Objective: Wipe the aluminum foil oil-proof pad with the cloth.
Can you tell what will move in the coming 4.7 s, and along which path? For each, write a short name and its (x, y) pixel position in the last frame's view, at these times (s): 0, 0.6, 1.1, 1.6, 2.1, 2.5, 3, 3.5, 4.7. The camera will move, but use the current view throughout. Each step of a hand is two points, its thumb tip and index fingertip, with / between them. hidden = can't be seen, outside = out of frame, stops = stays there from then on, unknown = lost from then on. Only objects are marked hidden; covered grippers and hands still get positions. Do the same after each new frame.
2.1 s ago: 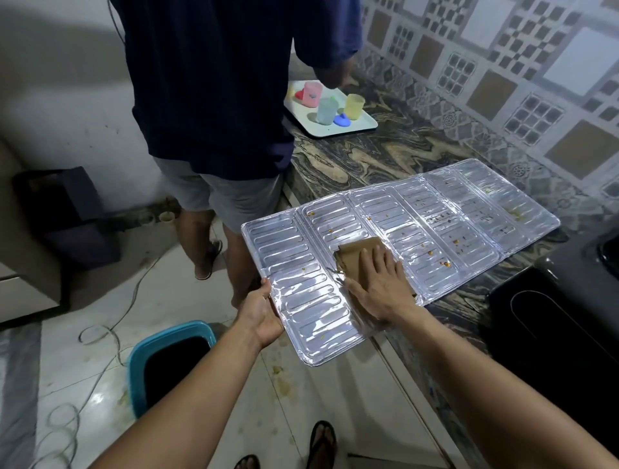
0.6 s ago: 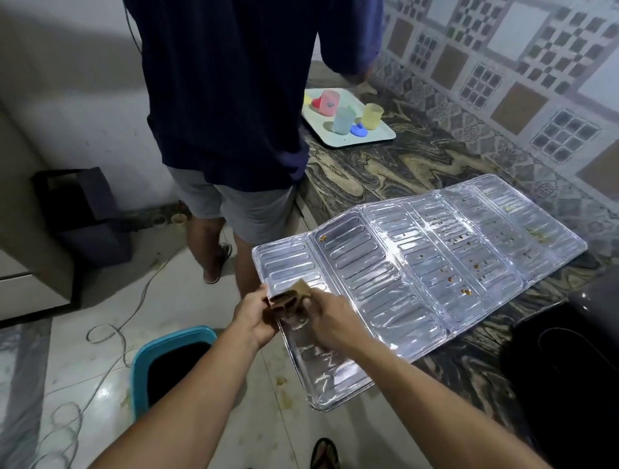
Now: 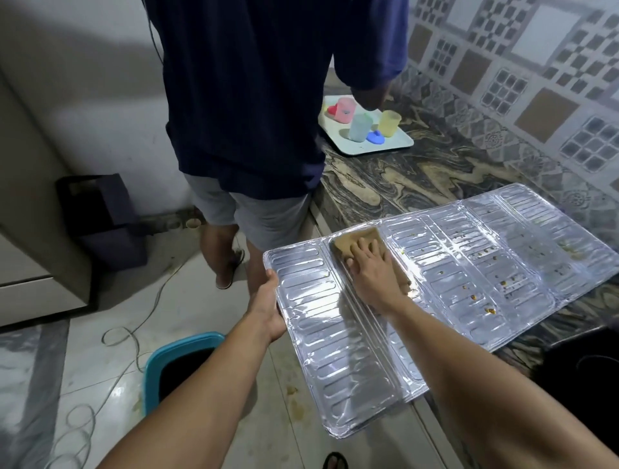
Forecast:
silver folding foil splatter guard: (445, 280) (441, 276) (437, 277) (439, 275) (444, 280) (448, 283) (456, 289) (454, 293) (432, 284)
brown cloth: (363, 250) (365, 217) (292, 252) (301, 242) (350, 300) (336, 328) (382, 368) (352, 446) (445, 306)
left hand: (274, 269)/(307, 274) (270, 263)/(297, 267) (270, 265)/(302, 271) (273, 266)/(300, 269) (266, 265)/(301, 273) (290, 297)/(309, 299) (310, 358)/(313, 356) (309, 359)/(317, 353) (392, 293)/(386, 253)
right hand: (350, 257)/(353, 245) (380, 227)/(371, 215) (303, 253)/(299, 251) (306, 250)/(298, 247) (357, 265)/(348, 270) (330, 348)/(317, 331) (392, 336)/(378, 321) (361, 407)/(341, 398) (412, 308)/(418, 280)

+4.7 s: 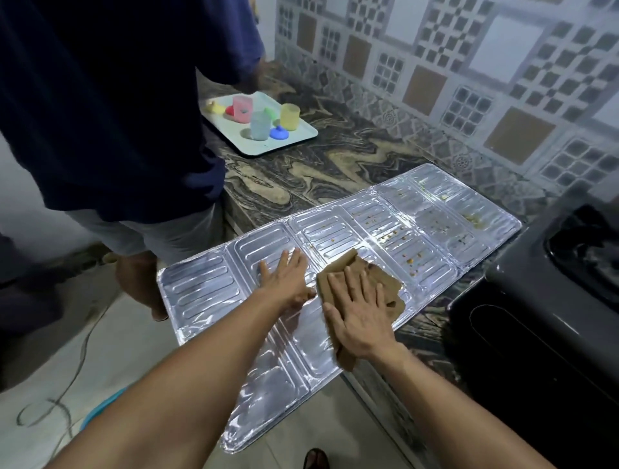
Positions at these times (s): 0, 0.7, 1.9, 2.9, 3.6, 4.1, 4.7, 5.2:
silver folding foil splatter guard: (348, 271) (354, 268) (351, 265) (325, 281) (327, 287) (325, 286) (323, 283) (316, 310)
brown cloth: (360, 290) (353, 263) (382, 272) (395, 278) (384, 248) (358, 223) (366, 221) (383, 256)
left hand: (312, 289)/(302, 249) (318, 294)/(306, 251) (332, 300)/(303, 266) (297, 290)/(288, 266) (325, 284)/(295, 236) (324, 283)/(295, 232) (324, 282)/(294, 235) (319, 283)/(286, 249)
right hand: (329, 301)/(333, 270) (326, 269)/(321, 245) (348, 272)/(354, 247) (368, 263)/(384, 245) (355, 239)/(359, 220) (328, 216)/(327, 200) (340, 211)/(344, 197) (356, 239)/(368, 223)

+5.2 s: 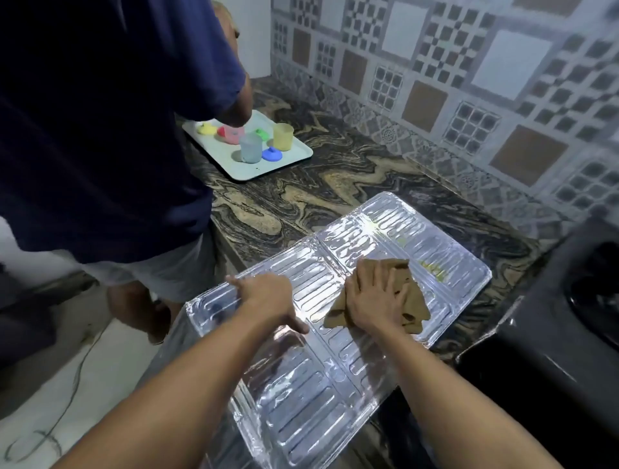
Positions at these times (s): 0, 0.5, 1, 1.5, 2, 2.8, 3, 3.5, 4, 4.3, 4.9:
silver folding foil splatter guard: (305, 363) (274, 384) (277, 377) (280, 365) (284, 361) (287, 356) (288, 352) (283, 350) (279, 345) (285, 349) (286, 350)
brown cloth: (380, 295) (389, 326) (402, 308) (384, 272) (370, 251) (362, 221) (352, 220) (378, 206) (426, 259) (421, 296) (410, 463)
left hand: (307, 333)/(272, 290) (299, 339)/(290, 280) (314, 328)/(294, 266) (312, 322)/(296, 261) (314, 318)/(295, 253) (318, 314)/(291, 250) (317, 311)/(291, 248) (317, 312)/(289, 250) (318, 312)/(289, 251) (320, 313)/(290, 252) (319, 311)/(272, 254)
right hand: (350, 276)/(364, 257) (363, 297)/(371, 278) (377, 288)/(390, 270) (350, 277)/(363, 252) (329, 268)/(328, 247) (327, 226)/(325, 215) (308, 236)/(305, 226) (350, 210)/(351, 199) (409, 255)/(415, 243) (390, 295)/(390, 275) (411, 356)/(411, 347)

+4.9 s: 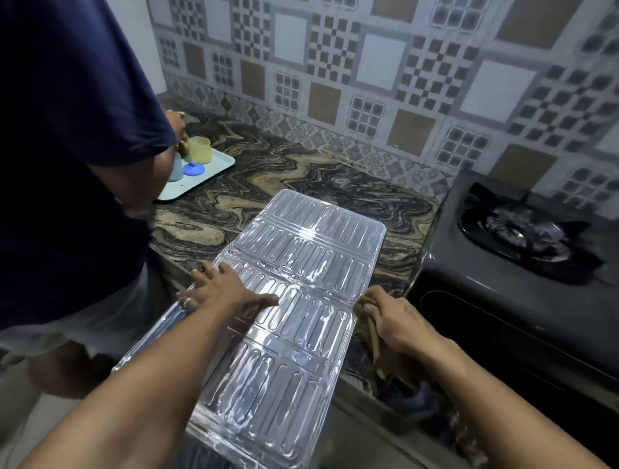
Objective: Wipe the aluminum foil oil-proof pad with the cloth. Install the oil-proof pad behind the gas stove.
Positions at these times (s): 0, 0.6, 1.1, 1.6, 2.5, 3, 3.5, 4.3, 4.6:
silver folding foil splatter guard: (261, 343) (256, 347) (256, 346) (257, 348) (234, 349) (215, 326) (281, 167) (573, 67) outside
brown cloth: (385, 346) (379, 337) (313, 288) (368, 323) outside outside outside hidden hidden
left hand: (282, 297)/(222, 261) (268, 311)/(250, 271) (277, 326)/(260, 299) (275, 325)/(259, 307) (183, 292)/(172, 282) (181, 256)/(145, 259) (37, 193)/(34, 192) (412, 43)/(401, 54) (503, 92)/(497, 86)
right hand: (367, 306)/(365, 300) (373, 336)/(364, 305) (301, 306)/(302, 276) (377, 323)/(369, 317) (303, 305)/(295, 278) (264, 176)/(251, 166) (375, 36)/(354, 43) outside outside

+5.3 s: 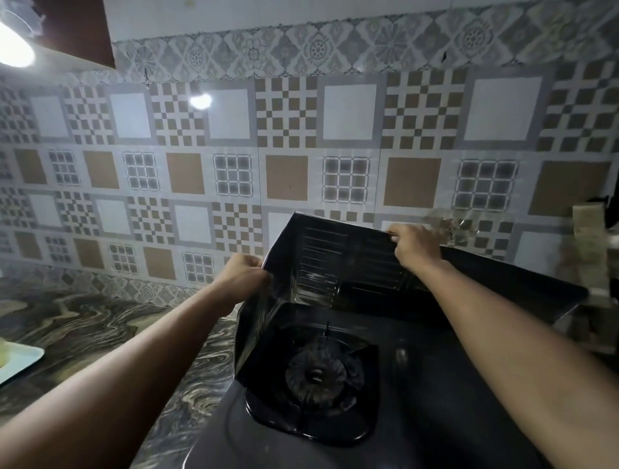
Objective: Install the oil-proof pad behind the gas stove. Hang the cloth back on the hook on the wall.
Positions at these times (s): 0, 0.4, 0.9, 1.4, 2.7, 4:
silver folding foil splatter guard: (353, 271) (348, 276) (340, 276) (339, 277) (341, 275) (334, 275)
left hand: (267, 283)/(268, 284) (272, 274)/(270, 289) (279, 269)/(272, 285) (271, 275)/(268, 288) (259, 260)/(244, 277) outside
right hand: (408, 242)/(386, 235) (390, 250)/(370, 241) (379, 254)/(358, 241) (388, 253)/(364, 241) (400, 264)/(395, 239) outside

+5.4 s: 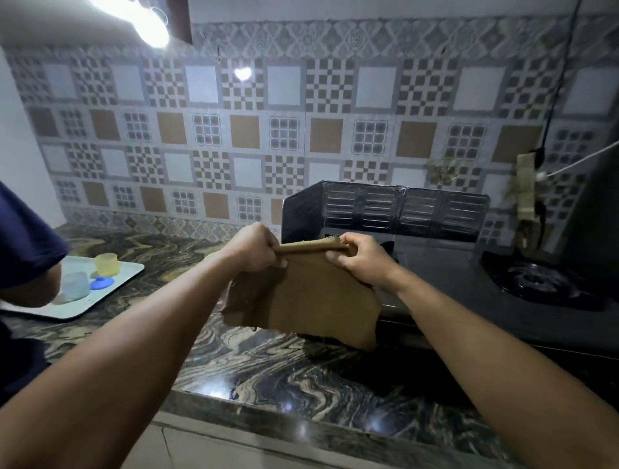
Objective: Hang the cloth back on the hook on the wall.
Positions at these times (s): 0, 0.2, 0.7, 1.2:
brown cloth: (305, 293) (343, 267) (417, 243) (457, 216)
left hand: (285, 264)/(281, 261) (303, 247)/(303, 233) (394, 225)/(402, 216) (430, 197)/(446, 200)
right hand: (327, 255)/(329, 252) (367, 247)/(368, 232) (448, 226)/(438, 223) (481, 200)/(468, 195)

